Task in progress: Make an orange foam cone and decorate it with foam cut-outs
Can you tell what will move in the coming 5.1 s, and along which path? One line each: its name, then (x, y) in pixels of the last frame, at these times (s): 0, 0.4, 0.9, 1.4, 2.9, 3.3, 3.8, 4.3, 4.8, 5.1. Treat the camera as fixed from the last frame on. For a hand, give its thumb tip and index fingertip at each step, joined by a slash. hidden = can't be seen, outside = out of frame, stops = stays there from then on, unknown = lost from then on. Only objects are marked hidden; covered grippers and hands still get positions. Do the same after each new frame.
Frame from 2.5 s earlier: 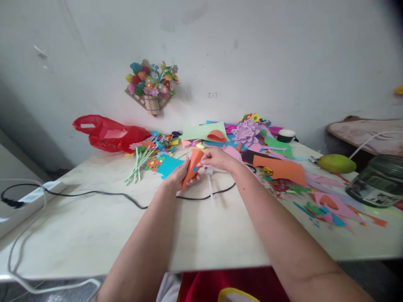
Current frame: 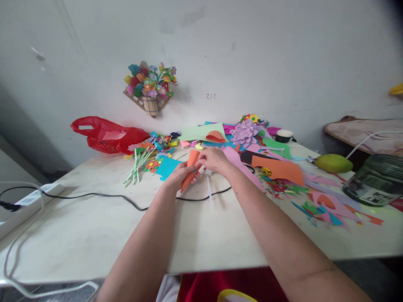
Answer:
left hand: (201, 165)/(199, 165) (199, 164)/(197, 166) (196, 159)/(196, 164) (188, 153)/(196, 164) (199, 167)/(197, 165) (200, 167)/(197, 168) (200, 165)/(197, 168) (197, 160)/(192, 162) (199, 166)/(195, 157) (200, 169)/(196, 158)
right hand: (199, 160)/(200, 162) (201, 160)/(197, 161) (203, 154)/(201, 148) (195, 157)/(201, 147) (201, 162)/(204, 163) stops

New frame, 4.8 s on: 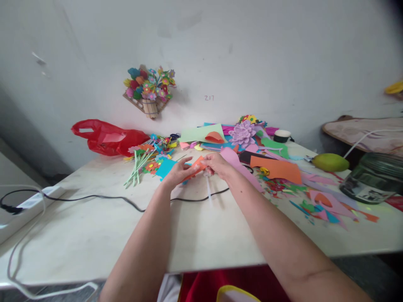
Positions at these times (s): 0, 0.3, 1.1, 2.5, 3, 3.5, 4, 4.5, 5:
orange foam cone with cut-outs: (195, 169) (195, 167) (190, 176) (190, 172) (190, 171) (189, 169) (192, 171) (196, 178) (184, 161)
left hand: (198, 167)/(194, 158) (199, 170)/(196, 159) (193, 161)/(200, 168) (188, 155)/(196, 164) (185, 153)/(196, 163) (182, 152)/(194, 161) (190, 155)/(200, 161) (196, 160)/(192, 148) (173, 150)/(163, 145)
right hand: (200, 161)/(203, 163) (201, 162)/(202, 164) (196, 161)/(196, 162) (197, 161)/(194, 164) (196, 160)/(200, 144) (192, 159)/(195, 148) (198, 156)/(197, 147) (198, 157)/(190, 148) (186, 167)/(188, 162)

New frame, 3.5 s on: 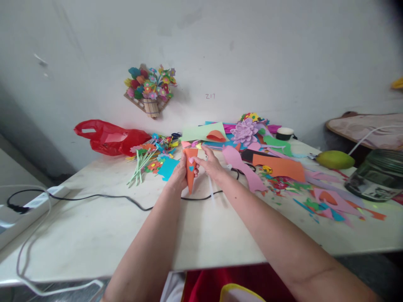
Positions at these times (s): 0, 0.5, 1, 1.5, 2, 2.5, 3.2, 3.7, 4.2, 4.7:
orange foam cone with cut-outs: (191, 168) (194, 170) (199, 177) (187, 159) (193, 157) (193, 161) (192, 163) (192, 164) (192, 159) (190, 159)
left hand: (184, 151)/(196, 160) (192, 154)/(202, 160) (198, 159)/(194, 147) (175, 149)/(165, 144) (172, 148)/(173, 157) (193, 162)/(187, 163) (191, 159)/(183, 166) (191, 161)/(183, 167) (188, 155)/(186, 162) (190, 157)/(187, 162)
right hand: (194, 158)/(197, 146) (200, 154)/(199, 145) (200, 156)/(192, 147) (189, 166)/(190, 161) (199, 162)/(199, 160) (201, 166)/(198, 161) (201, 167)/(198, 164) (200, 165)/(198, 162) (207, 153)/(206, 156) (205, 155)/(206, 158)

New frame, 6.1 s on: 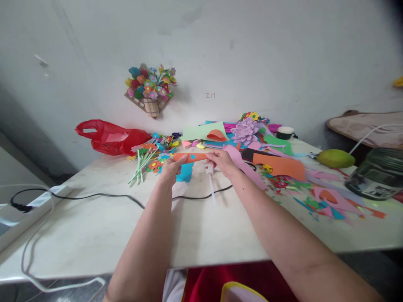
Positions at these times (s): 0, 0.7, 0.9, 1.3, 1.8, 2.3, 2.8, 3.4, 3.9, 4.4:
left hand: (187, 154)/(182, 162) (186, 154)/(182, 162) (181, 150)/(179, 162) (183, 151)/(178, 161) (184, 153)/(180, 161) (172, 147)/(175, 155) (181, 152)/(178, 161) (182, 153)/(185, 156) (188, 155)/(191, 158) (191, 154)/(192, 158)
right hand: (205, 154)/(207, 158) (205, 154)/(206, 158) (206, 153)/(206, 156) (206, 154)/(206, 156) (206, 155)/(207, 157) (206, 155)/(207, 156) (206, 155)/(207, 155) (207, 153)/(208, 159) (202, 159)/(201, 165) (208, 158)/(205, 163)

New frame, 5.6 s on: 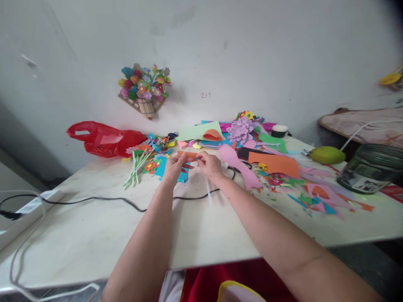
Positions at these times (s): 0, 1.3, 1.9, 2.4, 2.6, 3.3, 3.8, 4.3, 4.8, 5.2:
left hand: (187, 153)/(190, 158) (184, 153)/(190, 157) (190, 155)/(194, 162) (184, 154)/(188, 160) (176, 154)/(180, 158) (175, 153)/(179, 157) (186, 159)/(188, 160) (185, 158)/(186, 160) (184, 157)/(185, 158) (188, 158)/(190, 159)
right hand: (198, 160)/(195, 158) (190, 160)/(189, 153) (193, 156)/(194, 160) (203, 145)/(203, 149) (216, 137)/(213, 143) (200, 152)/(200, 154) (204, 152)/(204, 154) (206, 146)/(207, 150) (198, 157)/(201, 164) (199, 157)/(201, 163)

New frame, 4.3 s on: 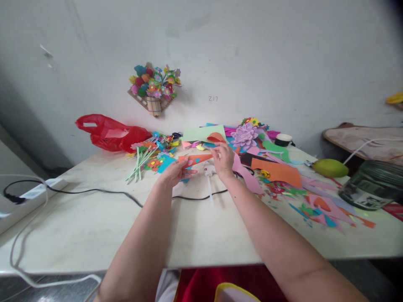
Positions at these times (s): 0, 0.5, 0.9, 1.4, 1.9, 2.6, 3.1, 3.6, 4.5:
left hand: (190, 158)/(190, 160) (189, 157)/(190, 158) (192, 158)/(194, 160) (191, 158)/(192, 159) (187, 158)/(190, 158) (189, 158)/(191, 158) (190, 158)/(192, 158) (190, 157)/(192, 158) (181, 156)/(185, 155)
right hand: (212, 148)/(212, 152) (203, 158)/(204, 165) (203, 159)/(204, 164) (207, 160)/(206, 163) (203, 160)/(201, 158) (204, 160)/(203, 160) (204, 160)/(203, 159) (208, 158)/(206, 158) unknown

